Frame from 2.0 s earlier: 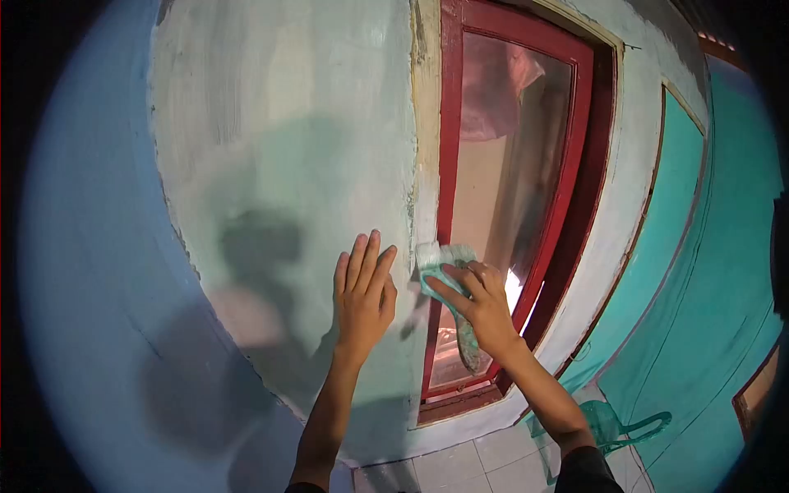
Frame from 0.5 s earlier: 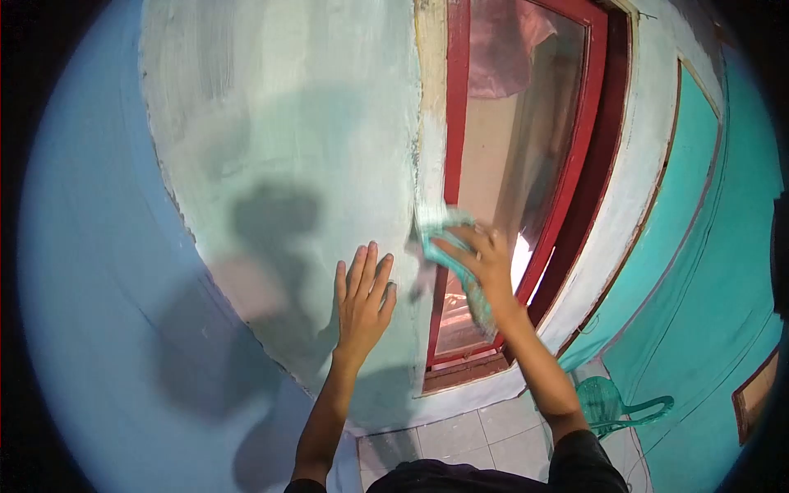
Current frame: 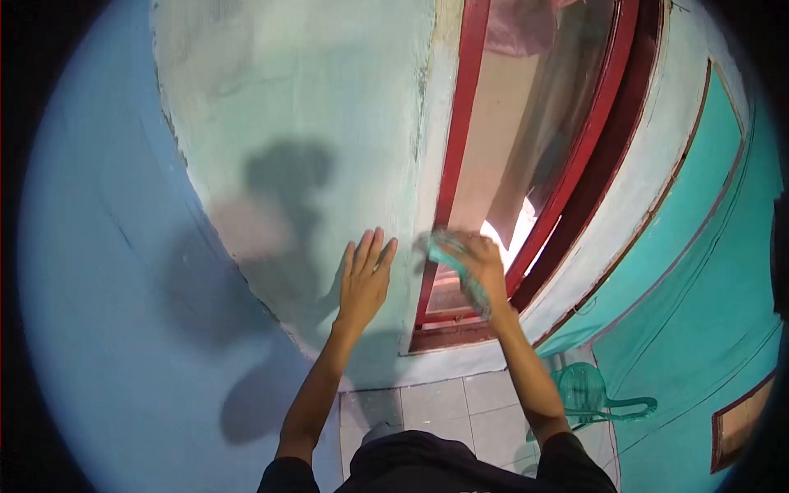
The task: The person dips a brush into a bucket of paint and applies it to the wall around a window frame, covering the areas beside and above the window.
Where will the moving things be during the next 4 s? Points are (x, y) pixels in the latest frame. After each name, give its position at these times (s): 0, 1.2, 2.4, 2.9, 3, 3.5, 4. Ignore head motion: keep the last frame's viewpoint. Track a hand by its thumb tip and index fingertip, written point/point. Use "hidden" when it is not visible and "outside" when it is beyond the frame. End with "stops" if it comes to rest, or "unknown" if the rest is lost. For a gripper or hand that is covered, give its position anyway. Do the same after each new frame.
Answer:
teal paintbrush: (454, 260) (418, 336) outside outside outside outside (542, 492)
left hand: (383, 266)/(393, 237) (378, 326)/(386, 300) outside outside outside outside/(550, 490) (530, 484)/(538, 476)
right hand: (454, 263)/(438, 240) (421, 335)/(409, 319) outside outside outside outside outside/(543, 490)

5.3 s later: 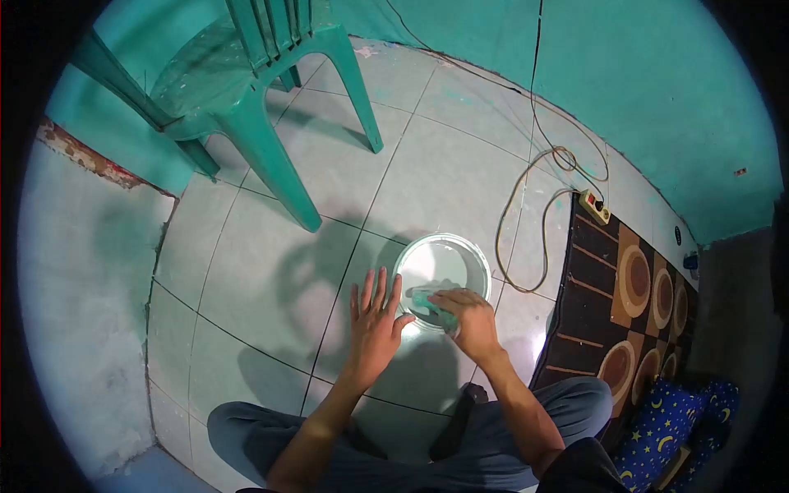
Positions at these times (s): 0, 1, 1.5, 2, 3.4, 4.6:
teal paintbrush: (435, 307) (453, 329) (455, 330) (454, 327) (450, 324) (471, 316)
right hand: (449, 319)/(434, 296) (460, 343)/(446, 323) (462, 341)/(441, 318) (458, 340)/(442, 316) (459, 334)/(443, 312) (469, 332)/(462, 310)

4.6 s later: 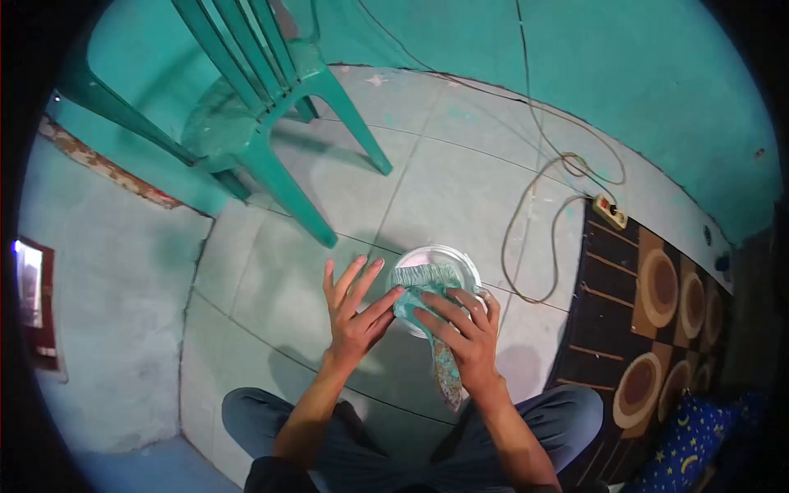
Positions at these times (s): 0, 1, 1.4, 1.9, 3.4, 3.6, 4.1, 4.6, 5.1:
teal paintbrush: (432, 314) (137, 392) (91, 386) (74, 394) (64, 382) (67, 383) (63, 353) (71, 390) (62, 352)
left hand: (389, 302)/(399, 285) (117, 398)/(100, 387) (104, 398)/(94, 388) (112, 437)/(101, 433) (82, 391)/(69, 387) (84, 394)/(70, 391) (83, 392)/(70, 390) (80, 401)/(69, 398) (81, 397)/(68, 397)
right hand: (433, 330)/(417, 308) (143, 396)/(135, 392) (97, 388)/(89, 386) (77, 396)/(72, 394) (69, 385)/(63, 383) (71, 386)/(66, 383) (64, 354)/(61, 352) (74, 394)/(69, 390) (63, 353)/(59, 351)

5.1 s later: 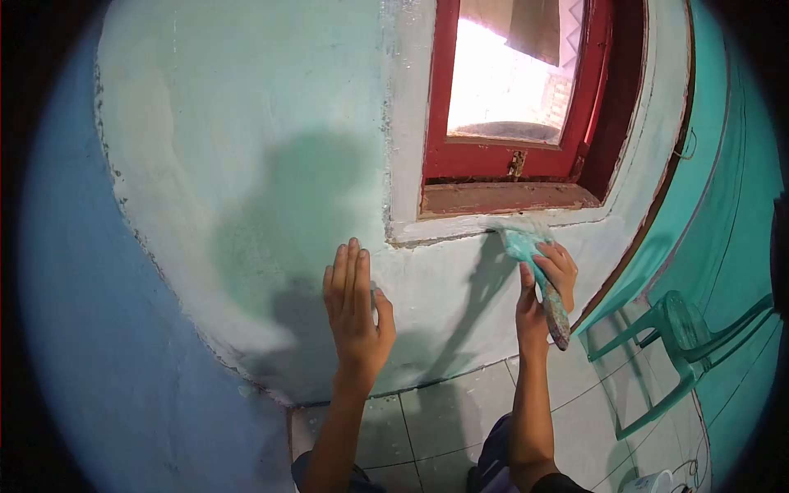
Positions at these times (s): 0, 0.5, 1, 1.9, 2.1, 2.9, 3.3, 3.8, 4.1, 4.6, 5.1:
teal paintbrush: (534, 263) (442, 279) (461, 271) (441, 282) (438, 268) (425, 290) (417, 281) (427, 284) (439, 285) (438, 283) (468, 281)
right hand: (520, 260)/(536, 254) (420, 291)/(440, 280) (444, 279)/(460, 269) (425, 292)/(440, 285) (419, 280)/(438, 272) (411, 296)/(425, 286) (402, 283)/(418, 274) (413, 286)/(431, 276) (421, 286)/(439, 275) (422, 284)/(441, 276) (460, 284)/(475, 282)

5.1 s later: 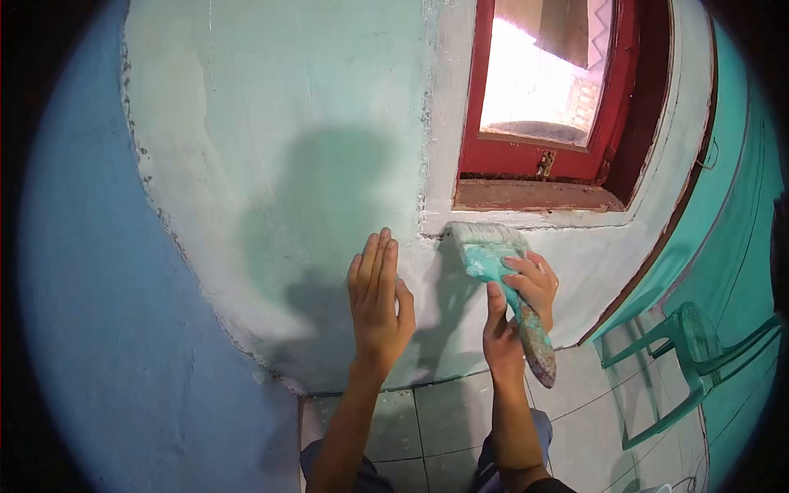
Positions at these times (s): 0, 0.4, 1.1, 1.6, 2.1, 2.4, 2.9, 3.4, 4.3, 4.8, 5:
teal paintbrush: (499, 275) (495, 273) (568, 261) (495, 269) (597, 255) (565, 253) (588, 263) (515, 277) (583, 254) (598, 242) (583, 252)
right hand: (491, 278)/(506, 276) (475, 275)/(491, 269) (561, 260)/(572, 254) (480, 275)/(496, 266) (591, 255)/(600, 253) (552, 256)/(568, 252) (584, 262)/(594, 259) (500, 287)/(517, 280) (575, 254)/(589, 247) (583, 249)/(600, 241) (568, 261)/(588, 250)

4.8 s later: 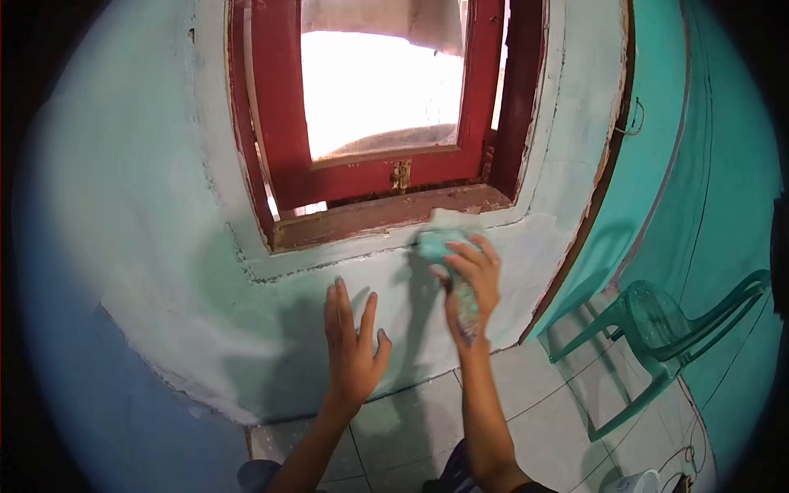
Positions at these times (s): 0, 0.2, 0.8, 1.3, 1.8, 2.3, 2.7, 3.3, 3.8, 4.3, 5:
teal paintbrush: (451, 256) (422, 274) (422, 279) (514, 249) (488, 270) (562, 234) (495, 260) (481, 269) (549, 241) (500, 259) (468, 267)
left hand: (378, 334)/(375, 297) (359, 329)/(348, 292) (378, 313)/(370, 277) (394, 311)/(390, 279) (438, 304)/(450, 270) (444, 302)/(456, 269) (442, 308)/(451, 285) (439, 305)/(448, 287) (429, 303)/(440, 286) (424, 305)/(435, 288) (419, 299)/(431, 279)
right hand: (437, 266)/(448, 256) (410, 285)/(421, 272) (412, 284)/(420, 276) (507, 246)/(518, 241) (477, 280)/(495, 270) (559, 231)/(567, 231) (485, 268)/(500, 261) (468, 284)/(483, 272) (545, 238)/(557, 239) (487, 268)/(509, 258) (453, 280)/(472, 272)

